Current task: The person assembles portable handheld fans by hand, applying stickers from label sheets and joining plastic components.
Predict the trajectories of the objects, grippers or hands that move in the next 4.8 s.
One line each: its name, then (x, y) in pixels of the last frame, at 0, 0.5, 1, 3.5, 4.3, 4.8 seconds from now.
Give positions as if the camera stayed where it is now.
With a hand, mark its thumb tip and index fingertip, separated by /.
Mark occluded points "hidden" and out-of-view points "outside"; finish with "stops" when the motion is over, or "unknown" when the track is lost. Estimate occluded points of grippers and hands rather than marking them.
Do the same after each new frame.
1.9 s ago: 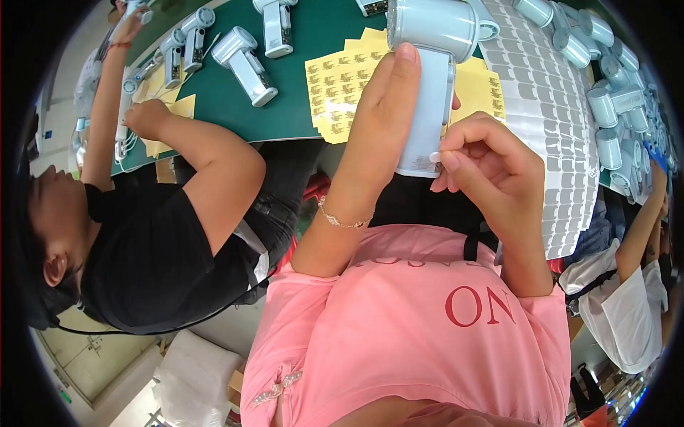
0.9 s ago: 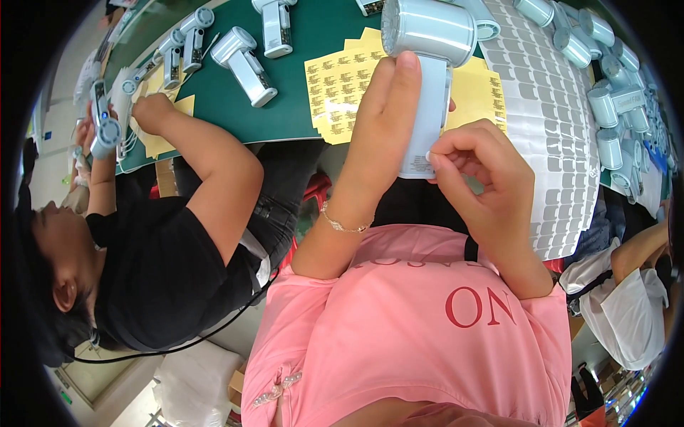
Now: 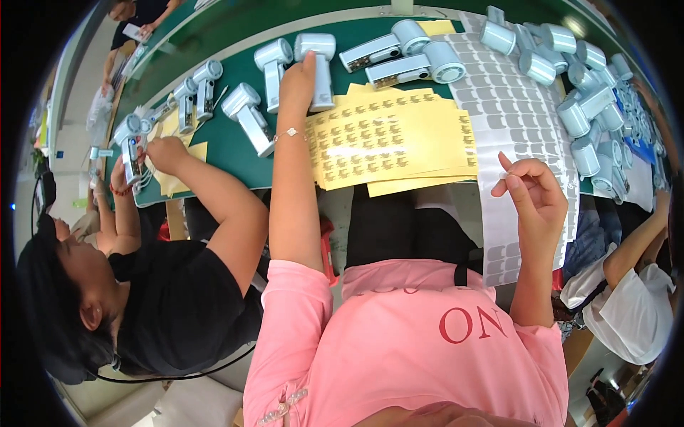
light blue handheld fan: (318, 67) (314, 39) stops
light blue handheld fan: (385, 46) (369, 38) (336, 77) (438, 85) (392, 47) (328, 34)
small white sticker backing scrap: (503, 176) (430, 151) (409, 129) (437, 160) (513, 140) (491, 166)
small clear printed label: hidden hidden hidden (425, 161) (384, 103) hidden
left hand: (311, 48)/(311, 68) (365, 54)/(349, 35) (365, 68)/(354, 63) (408, 41)/(451, 73) (363, 21)/(399, 43) (333, 31)/(308, 36)
right hand: (509, 176)/(511, 171) (441, 146)/(440, 142) (413, 126)/(414, 122) (448, 161)/(449, 152) (523, 143)/(525, 135) (496, 168)/(497, 161)

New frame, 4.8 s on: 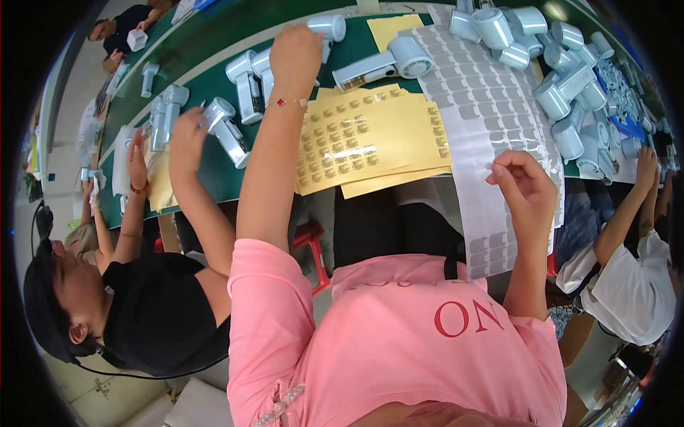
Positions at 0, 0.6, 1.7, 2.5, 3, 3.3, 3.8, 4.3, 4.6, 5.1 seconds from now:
light blue handheld fan: (324, 35) hidden (351, 31) stops
light blue handheld fan: (386, 64) (372, 30) (424, 101) (416, 99) (416, 100) (417, 100) (415, 103) (412, 104) (411, 105) (400, 101)
small white sticker backing scrap: (491, 167) (409, 126) (422, 164) (422, 173) (420, 169) (423, 172) (420, 174) (415, 171) (414, 170) (452, 163)
small clear printed label: hidden hidden (411, 168) (411, 176) (410, 174) (413, 177) (410, 177) (406, 175) (406, 175) (391, 173)
left hand: (329, 32)/(304, 37) (386, 40)/(350, 16) (410, 78)/(429, 88) (400, 78)/(408, 91) (394, 78)/(424, 84) (394, 77)/(425, 83) (394, 80)/(425, 85) (389, 80)/(420, 85) (395, 82)/(412, 94) (379, 76)/(401, 83)
right hand: (495, 169)/(497, 162) (415, 123)/(416, 118) (433, 163)/(432, 151) (432, 172)/(432, 159) (432, 171)/(433, 159) (434, 172)/(435, 160) (433, 174)/(433, 162) (427, 173)/(429, 163) (424, 173)/(428, 165) (462, 163)/(468, 153)

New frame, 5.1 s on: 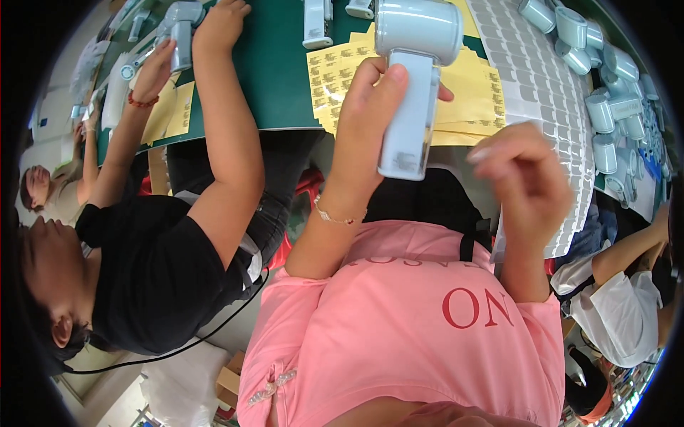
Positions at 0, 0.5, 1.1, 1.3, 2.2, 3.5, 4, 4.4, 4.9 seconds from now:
light blue handheld fan: (414, 85) (409, 8) (390, 1) stops
light blue handheld fan: (571, 27) (571, 27) (571, 27) (571, 27) (522, 110) (504, 130) (497, 124) (498, 122) (483, 118)
small white sticker backing scrap: (473, 157) (481, 116) (436, 99) (424, 95) stops
grey base sticker: hidden hidden hidden hidden hidden hidden hidden (506, 224) (538, 228)
left hand: (392, 59)/(415, 66) outside (400, 81)/(396, 73) (391, 81)/(392, 69) (541, 147)/(537, 120) (500, 105)/(517, 139) (495, 99)/(513, 131) (500, 99)/(517, 131) (490, 96)/(504, 104)
right hand: (481, 154)/(488, 145) (481, 115)/(479, 111) (429, 102)/(430, 84) (519, 34)/(525, 2) (534, 137)/(556, 88) (507, 232)/(506, 222) (506, 234)/(503, 222) (511, 242)/(506, 227) (533, 230)/(538, 218)

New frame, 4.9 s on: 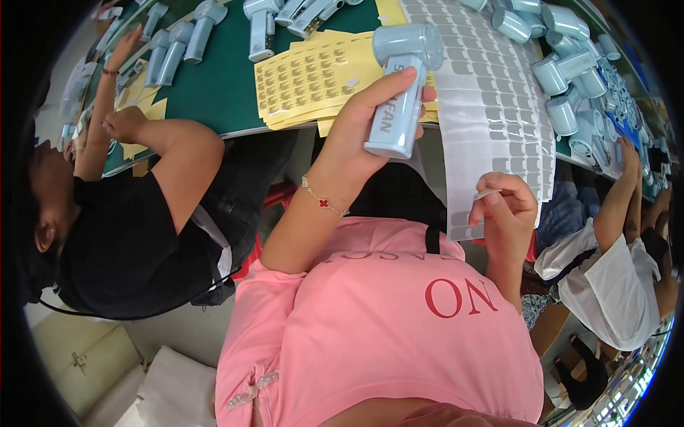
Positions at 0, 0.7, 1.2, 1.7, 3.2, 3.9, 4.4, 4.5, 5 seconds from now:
light blue handheld fan: (292, 11) (292, 11) (292, 11) (292, 11) (292, 11) (292, 11) (292, 11) (292, 11) outside
light blue handheld fan: (401, 91) (389, 91) (390, 92) (390, 90) (377, 88) (396, 11) (417, 27) (412, 24) (399, 20)
grey base sticker: (486, 194) (416, 142) (412, 136) hidden (420, 135) hidden hidden hidden hidden
left hand: (398, 67)/(422, 75) (381, 61)/(406, 65) (379, 62)/(406, 67) (380, 62)/(404, 65) (376, 69)/(394, 65) (415, 17)/(408, 22) (423, 28)/(416, 16) (418, 28)/(411, 12) (287, 31)/(247, 17)
right hand: (481, 197)/(483, 183) (418, 152)/(419, 135) (419, 146)/(419, 131) unknown

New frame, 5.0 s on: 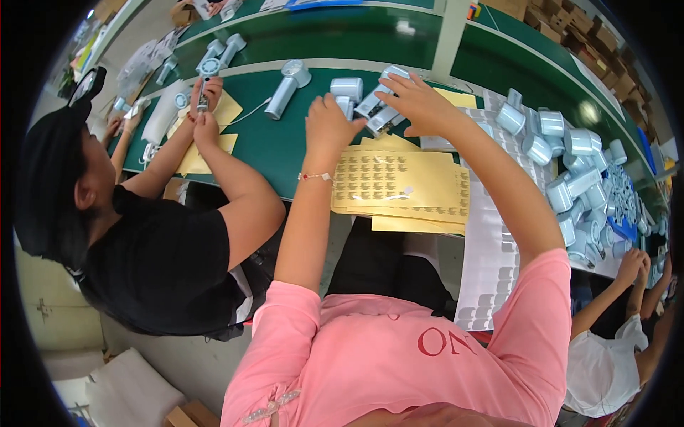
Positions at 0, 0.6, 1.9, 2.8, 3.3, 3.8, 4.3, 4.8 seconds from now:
light blue handheld fan: (345, 98) (299, 103) (290, 114) stops
light blue handheld fan: (378, 94) (379, 100) (320, 104) stops
light blue handheld fan: (389, 114) (391, 116) (342, 118) stops
light blue handheld fan: (454, 139) (454, 139) (448, 141) (443, 129) stops
light blue handheld fan: (511, 115) (511, 115) (511, 115) (513, 114) (447, 199) (458, 231) (467, 218) (442, 217)
left hand: (361, 121)/(331, 94) (306, 125)/(293, 112) (410, 186)/(409, 161) (427, 201)/(432, 179) (424, 151)/(467, 190) (454, 186)/(485, 226) (447, 180)/(480, 199) (449, 210)/(442, 206)
right hand: (407, 123)/(382, 94) (406, 126)/(369, 100) (447, 155)/(436, 133) (499, 96)/(508, 90) (479, 198)/(456, 179) (477, 230)/(468, 213) (508, 235)/(512, 217) (490, 303)/(485, 294)

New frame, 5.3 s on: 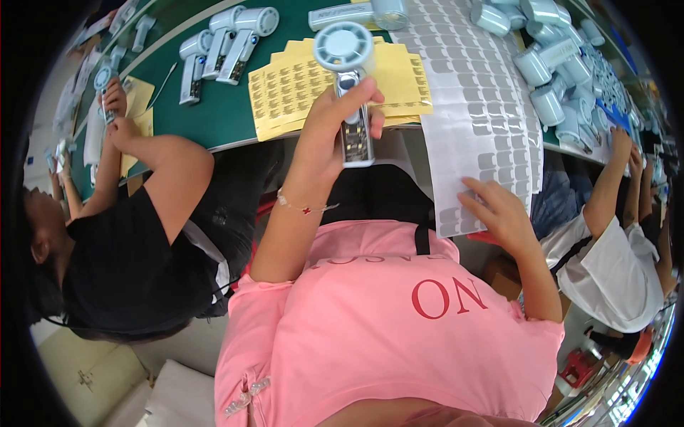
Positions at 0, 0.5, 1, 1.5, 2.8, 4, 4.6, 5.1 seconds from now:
light blue handheld fan: (351, 91) (308, 76) (326, 101) (339, 101) hidden (314, 42) outside outside
grey base sticker: (470, 195) (476, 179) (372, 167) (369, 155) (370, 153) hidden hidden hidden
left hand: (363, 79)/(381, 79) (323, 56)/(345, 55) (335, 76)/(366, 74) (347, 75)/(380, 77) unknown
right hand: (482, 212)/(469, 198) (483, 181)/(487, 166) (386, 174)/(383, 161) (378, 161)/(379, 147) (378, 161)/(381, 147) (424, 133)/(414, 119) (492, 175)/(495, 170) (467, 18)/(491, 3)

